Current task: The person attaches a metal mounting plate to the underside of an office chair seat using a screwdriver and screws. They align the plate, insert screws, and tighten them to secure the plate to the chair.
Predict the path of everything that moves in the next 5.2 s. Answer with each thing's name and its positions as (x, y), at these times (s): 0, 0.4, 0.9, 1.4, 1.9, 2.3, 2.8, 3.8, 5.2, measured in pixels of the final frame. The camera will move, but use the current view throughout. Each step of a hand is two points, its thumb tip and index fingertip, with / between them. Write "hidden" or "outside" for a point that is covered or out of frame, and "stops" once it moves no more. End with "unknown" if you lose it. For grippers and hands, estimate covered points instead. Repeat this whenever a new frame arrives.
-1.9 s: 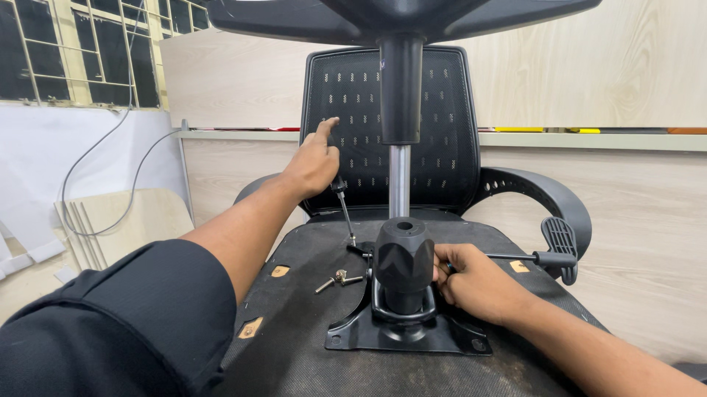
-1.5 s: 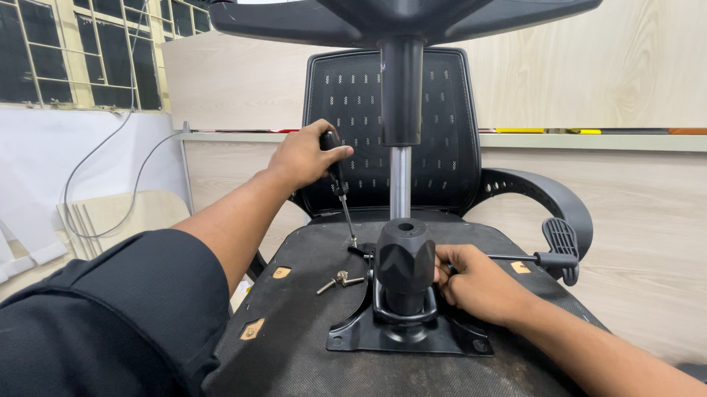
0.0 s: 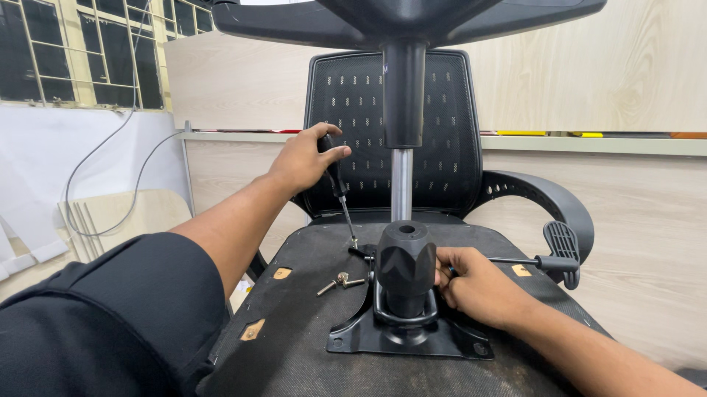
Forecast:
left hand: (348, 153)/(335, 135) (341, 149)/(335, 115) (339, 143)/(325, 122) (348, 155)/(330, 143) (352, 145)/(353, 116) (348, 154)/(333, 118) (360, 159)/(345, 129) (352, 151)/(335, 125) (350, 148)/(315, 134)
right hand: (447, 290)/(441, 286) (449, 292)/(439, 284) (451, 293)/(440, 286) (449, 292)/(439, 286) (449, 293)/(440, 285) (447, 290)/(439, 284) (446, 290)/(437, 286) (438, 277)/(413, 223) (390, 300)/(395, 246)

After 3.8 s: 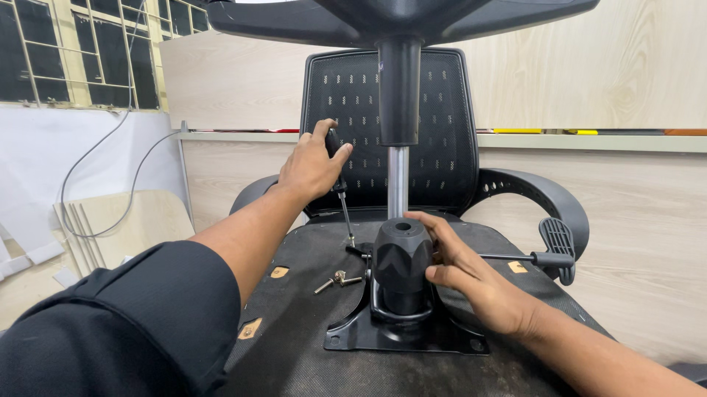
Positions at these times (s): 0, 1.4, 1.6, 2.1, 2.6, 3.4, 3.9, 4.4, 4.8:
left hand: (347, 150)/(330, 124) (346, 147)/(310, 133) (339, 151)/(316, 132) (349, 148)/(330, 137) (352, 153)/(349, 131) (338, 143)/(320, 134) (341, 150)/(341, 123) (343, 149)/(337, 129) (330, 149)/(323, 122)
right hand: (433, 275)/(409, 221) (385, 298)/(391, 244) (386, 299)/(390, 248) (387, 298)/(398, 256) (390, 298)/(397, 262) (389, 299)/(398, 267) stops

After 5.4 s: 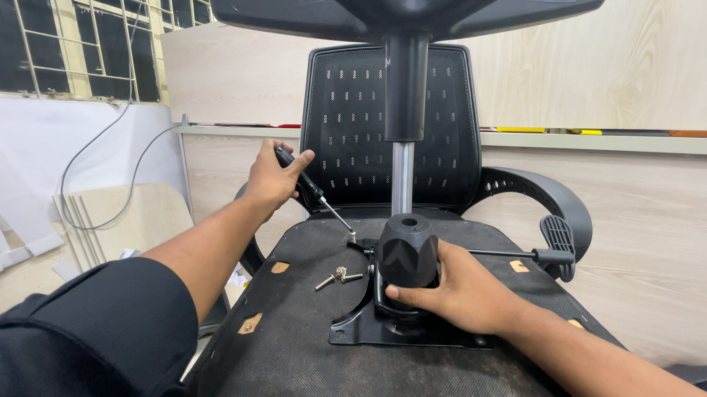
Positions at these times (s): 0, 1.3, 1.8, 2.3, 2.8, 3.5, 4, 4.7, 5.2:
black-handled screwdriver: (313, 189) (340, 182) (340, 183) (341, 181) (334, 183) (331, 183) (328, 185) (335, 183) (343, 182)
left hand: (310, 157)/(287, 155) (348, 146)/(328, 124) (342, 144)/(331, 106) (333, 144)/(327, 108) (332, 148)/(318, 119) (333, 149)/(317, 131) (314, 149)/(309, 116) (328, 142)/(328, 111) (349, 146)/(330, 124)

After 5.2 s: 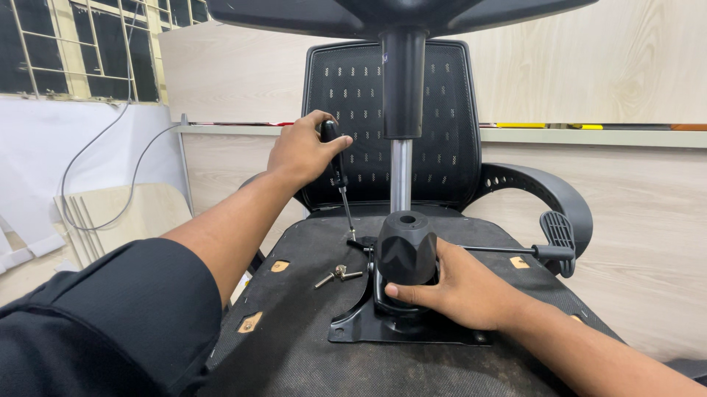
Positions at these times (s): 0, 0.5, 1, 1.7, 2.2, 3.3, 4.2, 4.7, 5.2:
black-handled screwdriver: (340, 179) (337, 181) (320, 178) (305, 270) (311, 275) stops
silver screw: (352, 234) (351, 235) (352, 234) (352, 234) (351, 234) hidden (353, 233) (355, 237) (352, 253)
left hand: (347, 143)/(328, 121) (337, 133)/(321, 109) (315, 121)/(288, 125) (338, 236)/(314, 235) (349, 231)/(343, 218) (355, 230)/(355, 232) (356, 217)/(344, 230) (359, 223)/(352, 235) (362, 242)/(354, 249)
right hand: (390, 293)/(396, 261) (386, 293)/(398, 262) (390, 291)/(395, 259) (389, 294)/(396, 257) (385, 293)/(397, 259) (388, 292)/(398, 262) (390, 293)/(398, 259) (391, 292)/(397, 259) (393, 277)/(409, 217)

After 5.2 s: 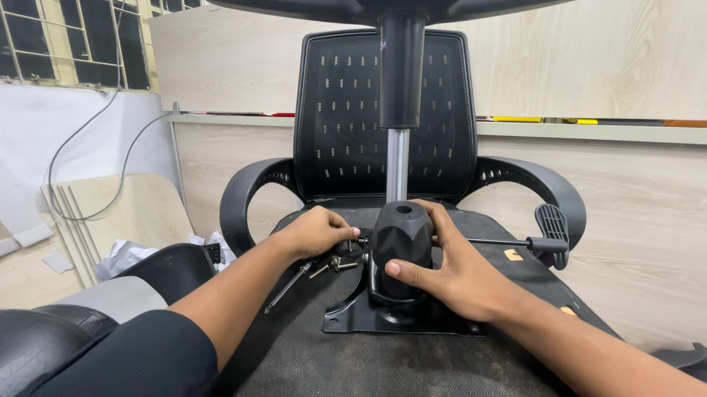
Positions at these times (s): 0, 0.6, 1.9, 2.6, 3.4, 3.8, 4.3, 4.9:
black-handled screwdriver: (305, 266) (299, 268) (321, 235) stops
black mounting plate with knob, gas lift and chair base: (401, 258) (402, 259) (423, 245) (427, 244) (425, 242) stops
left hand: (359, 233)/(351, 239) (349, 275)/(342, 228) (333, 258)/(332, 260) stops
right hand: (390, 267)/(407, 208) (389, 265)/(395, 218) (405, 223)/(466, 197) (435, 226)/(440, 218) (429, 220)/(457, 204) (448, 219)/(458, 209) (451, 210)/(475, 205) (448, 215)/(469, 207)

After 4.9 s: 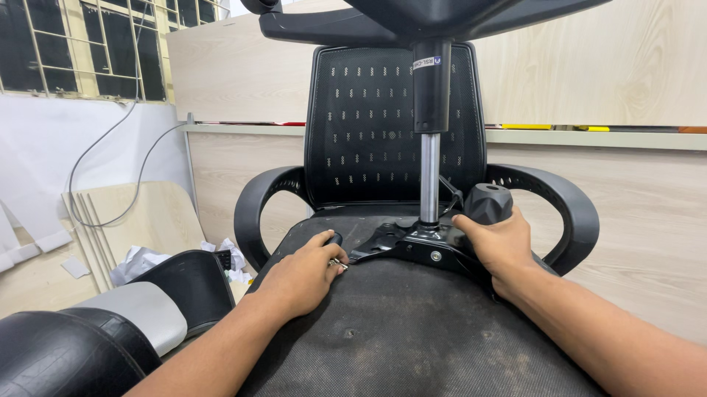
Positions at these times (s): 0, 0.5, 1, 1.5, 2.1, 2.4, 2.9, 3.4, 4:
black-handled screwdriver: (333, 241) (333, 241) (333, 241) (333, 241) (333, 241) (333, 241) (333, 241) (332, 241) (316, 240)
black mounting plate with knob, gas lift and chair base: (434, 244) (436, 244) (428, 255) (428, 257) (426, 256) (425, 256) (426, 255) (424, 247) (425, 248)
left hand: (339, 268)/(342, 264) (339, 268)/(342, 263) (339, 269)/(342, 263) (339, 270)/(342, 264) (339, 268)/(342, 262) (339, 269)/(341, 263) (341, 269)/(343, 263) (341, 270)/(341, 262) (331, 264)/(323, 259)
right hand: (456, 220)/(477, 213) (464, 221)/(472, 213) (459, 225)/(461, 223) (472, 199)/(520, 160) (384, 231)/(452, 177) (387, 236)/(432, 200) (408, 220)/(430, 208) (410, 214)/(429, 194) (412, 219)/(424, 204)

